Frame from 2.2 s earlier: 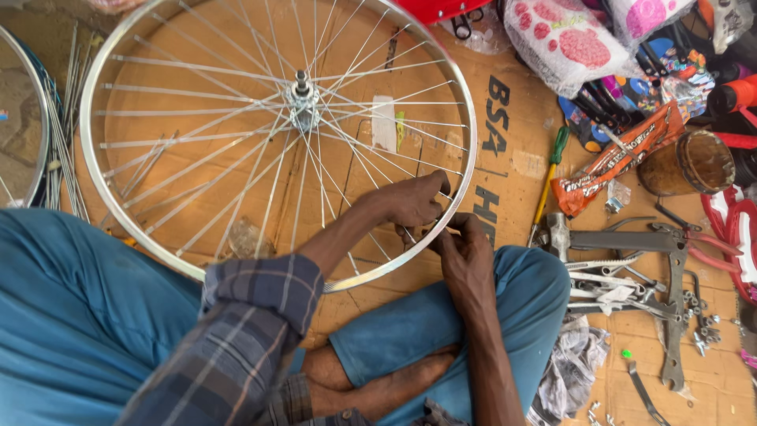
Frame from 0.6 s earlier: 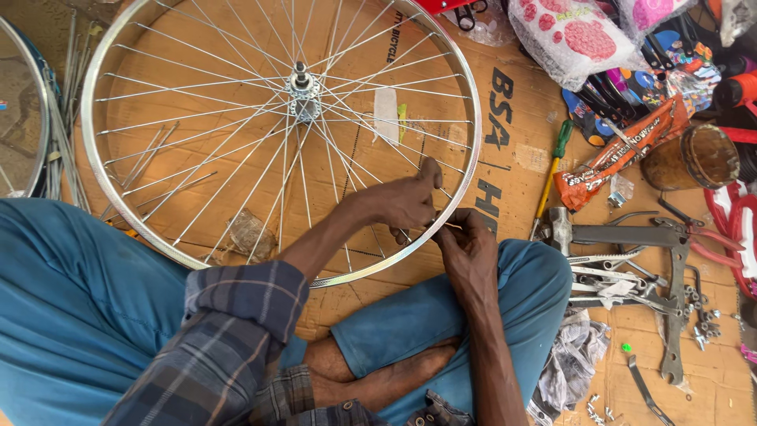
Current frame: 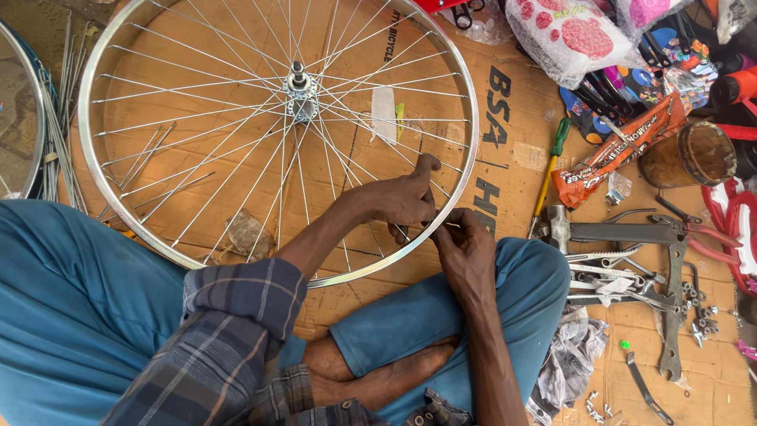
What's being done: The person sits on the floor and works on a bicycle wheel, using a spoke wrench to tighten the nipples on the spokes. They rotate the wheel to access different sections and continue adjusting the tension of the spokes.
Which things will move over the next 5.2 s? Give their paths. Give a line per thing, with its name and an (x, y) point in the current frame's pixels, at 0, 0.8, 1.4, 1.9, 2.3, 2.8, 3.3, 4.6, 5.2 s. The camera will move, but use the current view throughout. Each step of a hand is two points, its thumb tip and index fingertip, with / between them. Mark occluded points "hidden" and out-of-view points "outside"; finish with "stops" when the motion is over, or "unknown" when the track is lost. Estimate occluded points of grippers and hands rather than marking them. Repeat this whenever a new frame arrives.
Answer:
left hand: (435, 214)/(432, 174) (448, 171)/(450, 150) (429, 205)/(435, 188) (434, 202)/(433, 181) (438, 196)/(438, 174) (431, 205)/(436, 176) (440, 170)/(438, 165) (420, 214)/(425, 186) (417, 225)/(431, 194)
right hand: (440, 226)/(442, 221) (440, 220)/(443, 212) (443, 216)/(441, 216) (443, 219)/(443, 214) (443, 219)/(442, 214) (442, 218)/(441, 214) (451, 213)/(443, 210) stops

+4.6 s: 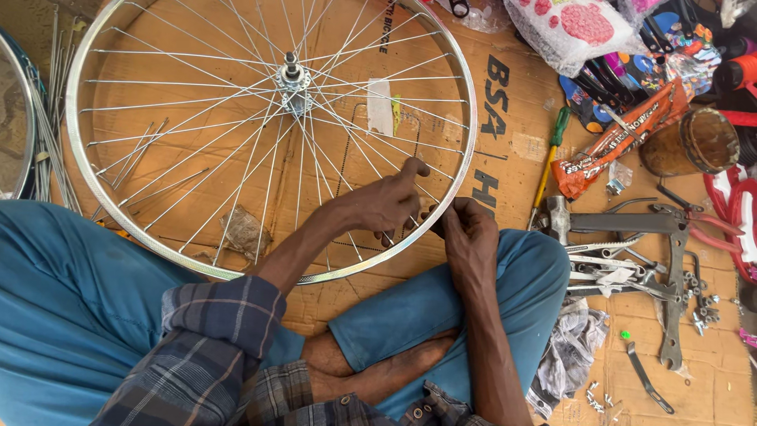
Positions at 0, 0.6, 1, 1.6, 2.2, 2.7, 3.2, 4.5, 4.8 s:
left hand: (415, 207)/(420, 179) (412, 218)/(426, 187) (416, 214)/(431, 190) (401, 236)/(403, 224) (395, 239)/(407, 207) (386, 238)/(410, 207) (402, 224)/(424, 202) (429, 206)/(431, 195) (424, 208)/(429, 191)
right hand: (446, 208)/(440, 208) (448, 208)/(444, 205) (446, 208)/(440, 206) (448, 206)/(443, 204) (445, 208)/(442, 204) (446, 207)/(438, 208) (450, 208)/(449, 203) (435, 220)/(442, 209) (436, 220)/(440, 210)

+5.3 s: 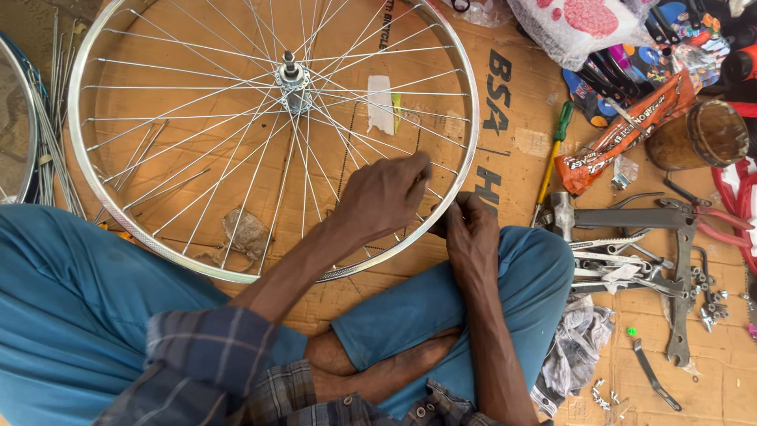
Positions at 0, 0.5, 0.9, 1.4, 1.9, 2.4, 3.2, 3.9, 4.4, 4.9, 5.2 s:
small spoke wrench: (442, 222) (444, 223) (444, 223) (446, 223) (448, 220) (454, 214) (458, 213) (451, 216) (441, 215) (444, 215) (447, 215)
left hand: (418, 187)/(415, 182) (424, 216)/(429, 203) (423, 207)/(431, 186) (428, 207)/(432, 182) (424, 212)/(436, 182) (446, 167)/(452, 147) (430, 202)/(437, 189) (409, 229)/(412, 219) (411, 221)/(415, 208) (424, 203)/(431, 194) (430, 199)/(433, 188)
right hand: (450, 202)/(442, 205) (448, 203)/(446, 201) (447, 205)/(449, 198) (447, 214)/(450, 199) (446, 215)/(452, 200) (440, 210)/(443, 203) (437, 218)/(441, 206) (438, 222)/(445, 207) (433, 218)/(436, 204) stops

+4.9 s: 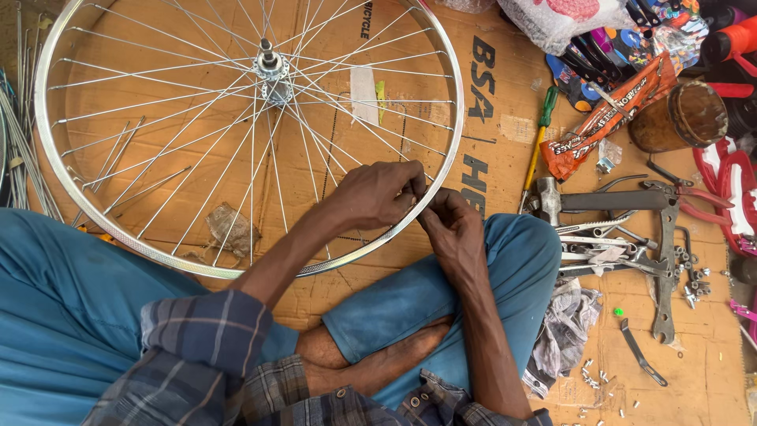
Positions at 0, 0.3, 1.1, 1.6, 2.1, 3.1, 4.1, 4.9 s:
small spoke wrench: (431, 206) (433, 206) (446, 204) (442, 208) (440, 210) (431, 215) stops
left hand: (409, 195)/(416, 185) (415, 190)/(418, 179) (415, 194)/(423, 166) (414, 178)/(412, 174) (424, 185)/(426, 171) (403, 208)/(413, 194) (420, 185)/(426, 176) (422, 179)/(419, 148)
right hand: (420, 207)/(422, 202) (423, 207)/(425, 203) (429, 205)/(430, 198) (432, 200)/(429, 199) (432, 203)/(429, 201) (433, 199)/(433, 196) stops

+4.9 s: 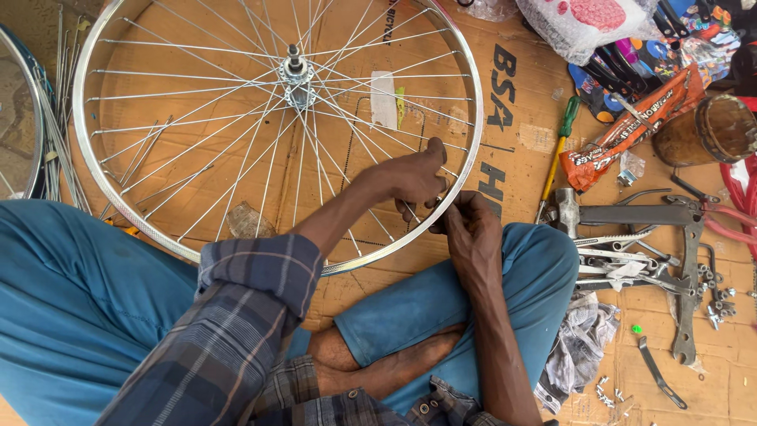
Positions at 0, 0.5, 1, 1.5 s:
small spoke wrench: (444, 221) (443, 223) (445, 216) (470, 191)
left hand: (434, 183)/(431, 154) (431, 200)/(438, 166) (453, 148)/(456, 137) (316, 189)/(320, 168)
right hand: (447, 202)/(442, 200) (447, 204)/(442, 203) (448, 197)/(444, 195) (463, 190)/(475, 175)

